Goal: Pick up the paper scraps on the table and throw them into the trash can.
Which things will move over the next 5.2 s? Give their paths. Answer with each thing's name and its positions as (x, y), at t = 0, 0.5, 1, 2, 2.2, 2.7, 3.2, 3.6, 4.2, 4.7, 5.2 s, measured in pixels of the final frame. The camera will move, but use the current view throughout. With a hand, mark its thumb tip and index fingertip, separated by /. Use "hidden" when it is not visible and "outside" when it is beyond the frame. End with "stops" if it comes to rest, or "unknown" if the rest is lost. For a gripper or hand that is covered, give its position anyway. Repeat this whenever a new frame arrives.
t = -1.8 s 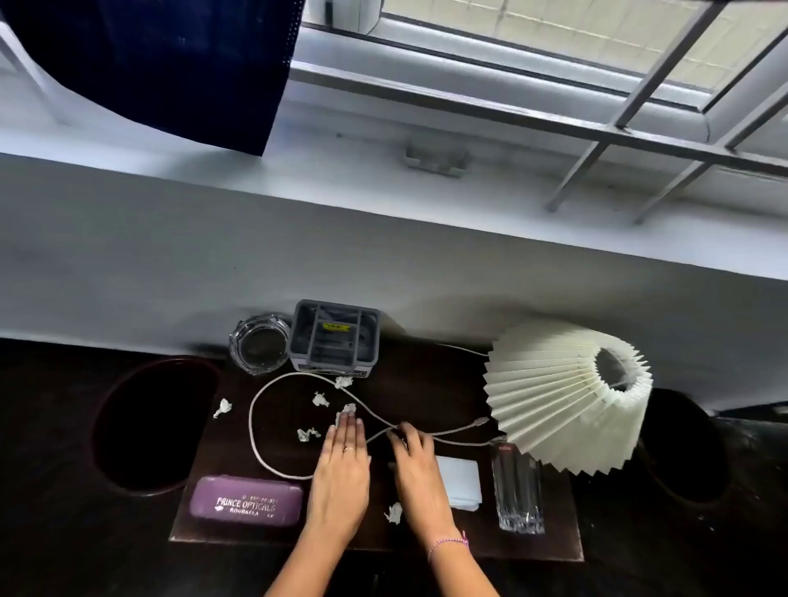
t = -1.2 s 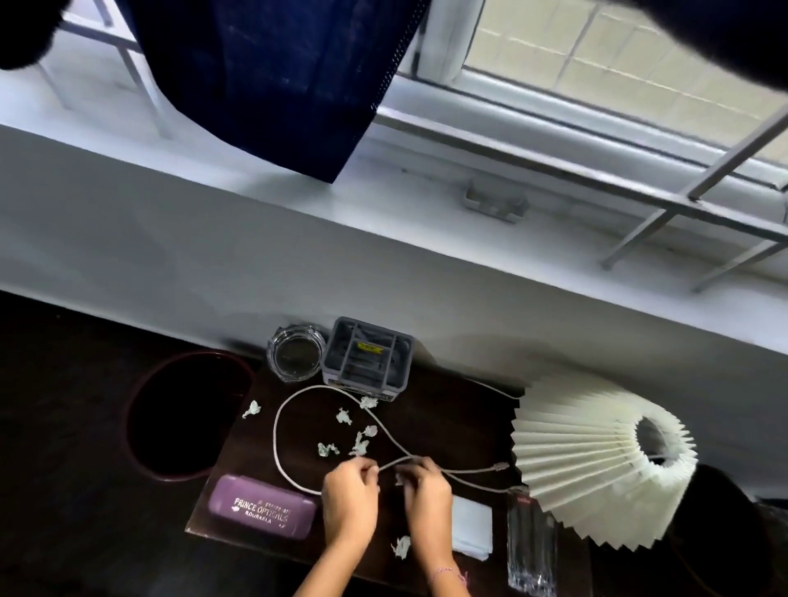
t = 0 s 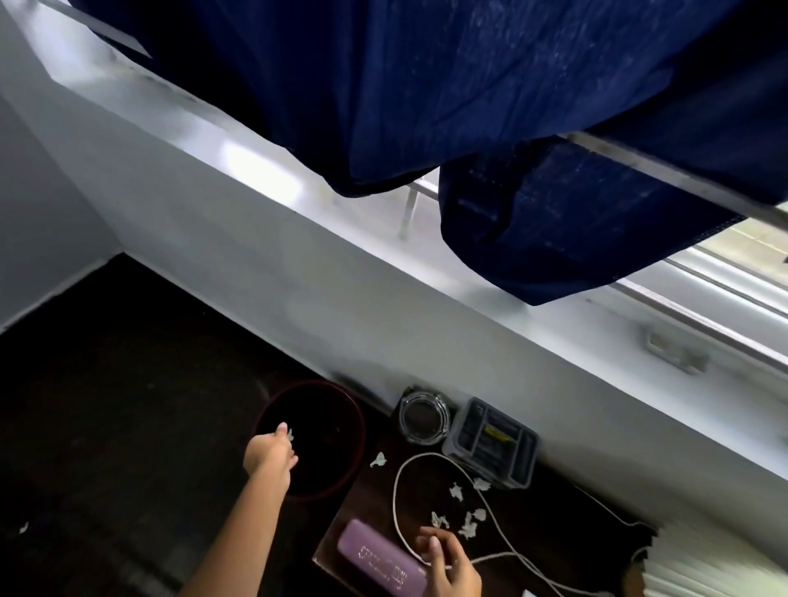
small white paper scrap: (291, 436) (300, 450) stops
crumpled white paper scrap: outside outside outside (355, 491) (311, 444) (326, 436) stops
crumpled white paper scrap: (468, 527) (468, 527) (468, 527) (468, 527) (468, 527) (467, 526) (466, 525) (443, 514) (353, 480) (345, 467) (345, 467)
left hand: (286, 426)/(287, 439) (349, 508)/(351, 518) (396, 543)/(396, 555) (363, 501)/(366, 495) (317, 449)/(313, 443) (334, 479)/(329, 471) (387, 499)/(383, 492) (435, 513)/(434, 521) (355, 484)/(356, 474) (316, 453)/(301, 452) (366, 491)/(356, 485)
right hand: (430, 542)/(418, 534) outside outside (383, 523)/(383, 491) (384, 522)/(381, 497) (444, 514)/(438, 509) (473, 553)/(464, 524) (454, 543)/(445, 525) (407, 505)/(409, 460) (453, 524)/(441, 502) (476, 543)/(462, 510)

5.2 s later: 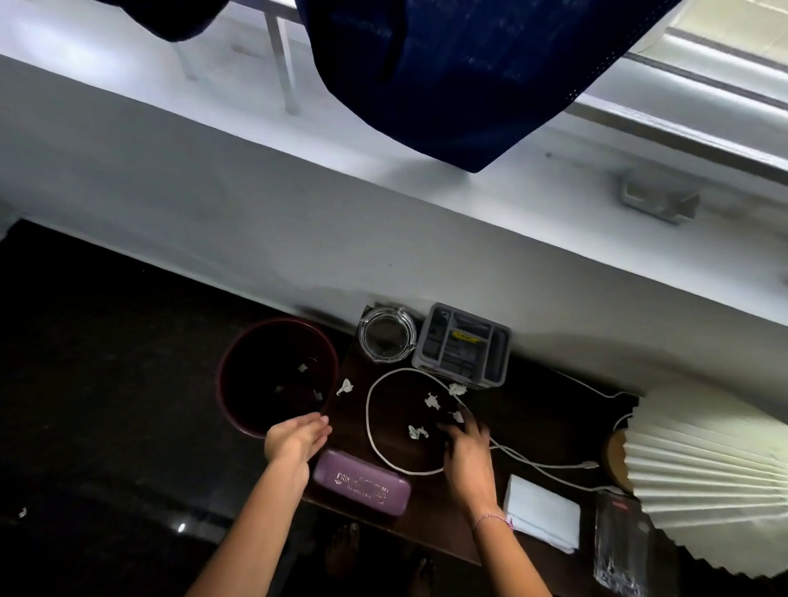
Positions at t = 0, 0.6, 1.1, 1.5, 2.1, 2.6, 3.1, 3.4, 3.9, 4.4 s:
small white paper scrap: (458, 416) (405, 435) (352, 416) (268, 378) (301, 370) stops
green and white paper scrap: (417, 432) (417, 432) (417, 432) (417, 432) (417, 432) (408, 465) (381, 438) (380, 443) (374, 432) (322, 414)
left hand: (331, 423)/(323, 417) (382, 435)/(383, 435) (352, 427)/(347, 421) (268, 391)/(256, 384) (273, 405)/(248, 402) (314, 427)/(310, 420) (379, 438)/(381, 439) (376, 442)/(377, 443) (336, 430)/(340, 430) (314, 409)/(318, 410)
right hand: (456, 447)/(440, 418) (412, 436)/(407, 429) (367, 437)/(381, 396) (411, 454)/(401, 412) (425, 471)/(397, 436) (411, 464)/(404, 456) (377, 439)/(397, 427) (385, 440)/(399, 439) (380, 421)/(391, 419) (321, 400)/(330, 393)

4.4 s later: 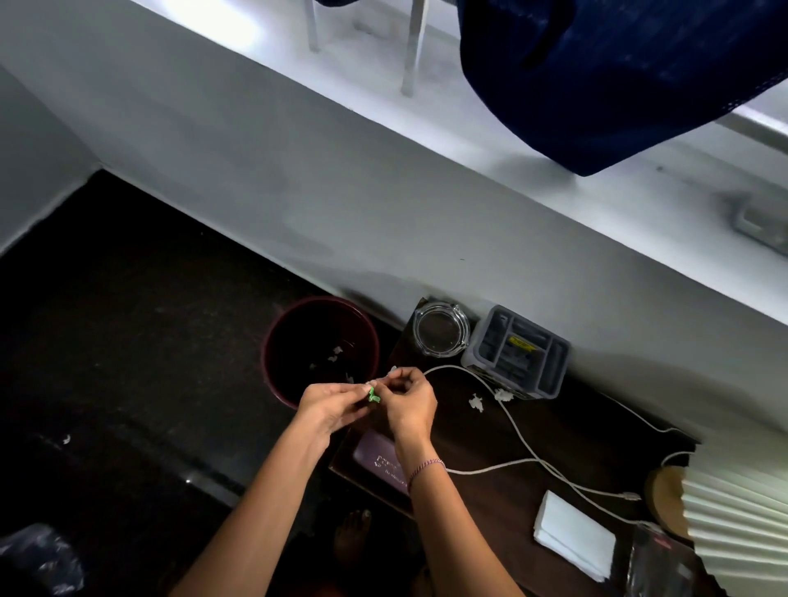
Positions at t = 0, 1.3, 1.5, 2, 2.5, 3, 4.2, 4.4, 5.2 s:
crumpled white paper scrap: (477, 402) (477, 402) (462, 414) (384, 396) (310, 355) (326, 343) stops
crumpled white paper scrap: (504, 395) (504, 395) (504, 395) (504, 395) (504, 395) (504, 395) (424, 393) (397, 395) (338, 353)
left hand: (368, 389)/(371, 391) (377, 391)/(380, 387) (384, 401)/(385, 397) (395, 408)/(393, 403) (326, 371)/(321, 364) (333, 377)/(329, 375) (419, 405)/(423, 405) (405, 404)/(407, 401) (348, 377)/(347, 363)
right hand: (374, 382)/(387, 376) (490, 439)/(468, 403) (480, 437)/(462, 414) (395, 434)/(388, 404) (413, 439)/(411, 412) (489, 429)/(482, 406) (438, 420)/(435, 391) (411, 429)/(407, 399) (424, 444)/(437, 413)

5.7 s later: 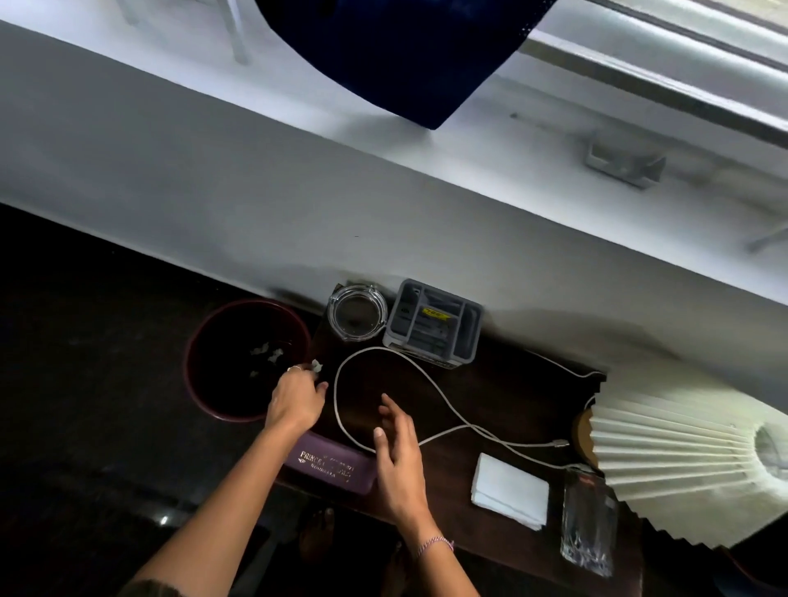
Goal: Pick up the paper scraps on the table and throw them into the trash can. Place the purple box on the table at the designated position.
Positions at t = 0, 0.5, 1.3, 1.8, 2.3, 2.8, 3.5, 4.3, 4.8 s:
crumpled white paper scrap: (315, 367) (320, 368) (321, 422) (227, 341) hidden hidden hidden hidden hidden
purple glasses case: (330, 463) (330, 463) (330, 463) (330, 463) (333, 460) (444, 451) (513, 398) (527, 349) (528, 351)
left hand: (323, 379)/(318, 371) (322, 367)/(317, 372) (264, 421)/(273, 415) (241, 435)/(252, 430) (281, 452)/(279, 431) (402, 453)/(391, 424) (482, 439)/(491, 395) (488, 369)/(501, 336) (488, 498)/(491, 451)
right hand: (374, 427)/(379, 392) (381, 420)/(383, 390) (319, 414)/(317, 414) (319, 377)/(313, 362) (362, 496)/(376, 474) (470, 482)/(489, 458) (515, 453)/(531, 411) (528, 413)/(535, 369) (527, 455)/(523, 438)

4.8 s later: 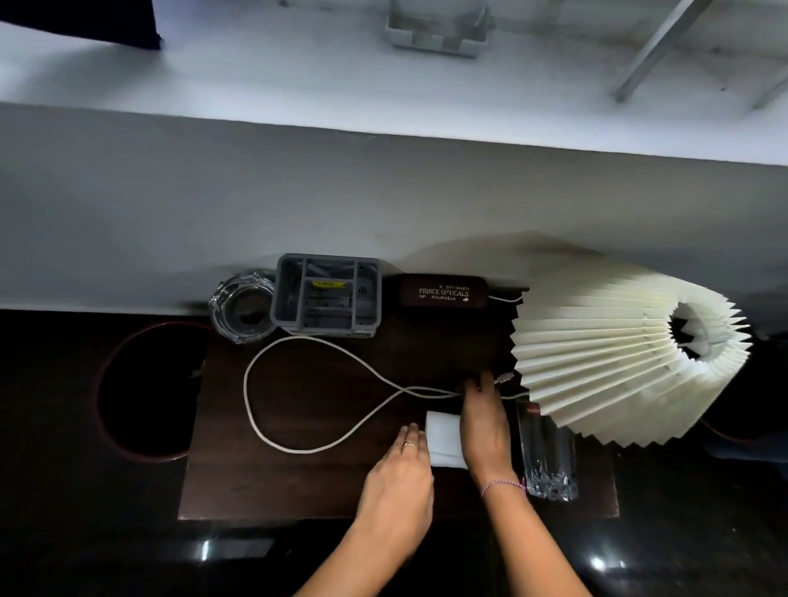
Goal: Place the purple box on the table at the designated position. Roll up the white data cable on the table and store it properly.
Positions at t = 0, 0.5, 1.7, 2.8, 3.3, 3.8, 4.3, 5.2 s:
white data cable: (363, 393) (312, 404) (294, 427) (266, 440) (246, 398) (240, 398) (279, 451) (241, 393)
left hand: (430, 465)/(426, 413) (386, 423)/(401, 423) (360, 489)/(394, 475) (221, 419)/(264, 415) (215, 364)/(234, 339) (235, 401)/(253, 394) (244, 430)/(301, 439) (230, 372)/(244, 356)
right hand: (472, 402)/(466, 385) (398, 404)/(392, 392) (344, 455)/(301, 410) (217, 407)/(222, 386) (216, 441)/(189, 472) (190, 440)/(213, 413) (269, 394)/(258, 410) (230, 473)/(228, 479)

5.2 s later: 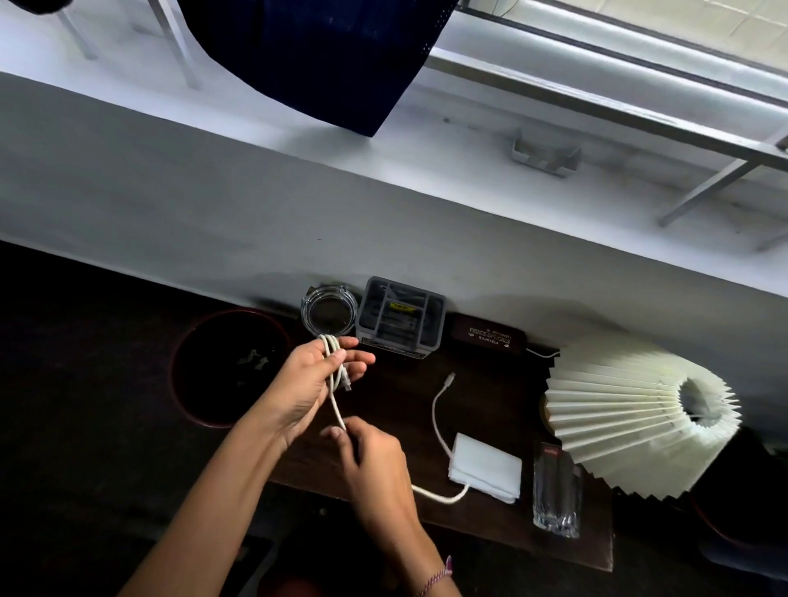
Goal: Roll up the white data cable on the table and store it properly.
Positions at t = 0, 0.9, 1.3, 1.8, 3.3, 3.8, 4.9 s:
white data cable: (336, 373) (362, 403) (368, 378) (360, 366) (405, 427) (416, 438) (503, 420)
left hand: (347, 352)/(362, 342) (373, 379)/(403, 389) (376, 359)/(402, 355) (349, 325)/(384, 343) (427, 415)/(450, 423) (434, 432)/(460, 433) (553, 383)/(581, 403)
right hand: (334, 425)/(326, 431) (363, 364)/(362, 368) (368, 387)/(355, 384) (361, 408)/(361, 394) (415, 380)/(437, 377) (428, 388)/(452, 389) (515, 381)/(501, 395)

